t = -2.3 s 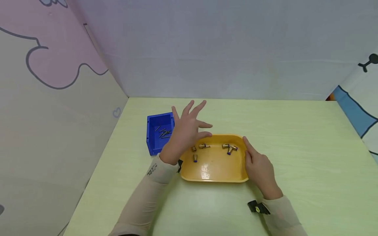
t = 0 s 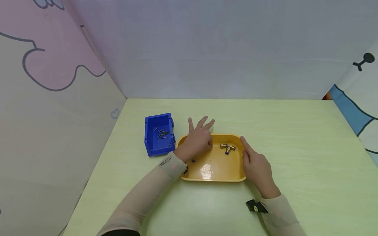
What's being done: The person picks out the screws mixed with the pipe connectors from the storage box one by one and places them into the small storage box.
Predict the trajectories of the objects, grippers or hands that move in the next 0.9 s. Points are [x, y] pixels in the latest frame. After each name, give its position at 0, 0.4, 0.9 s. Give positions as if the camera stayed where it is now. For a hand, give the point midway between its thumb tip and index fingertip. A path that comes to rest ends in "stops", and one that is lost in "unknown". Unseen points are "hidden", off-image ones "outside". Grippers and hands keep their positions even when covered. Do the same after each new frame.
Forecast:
left hand: [210, 148] [209, 138] unknown

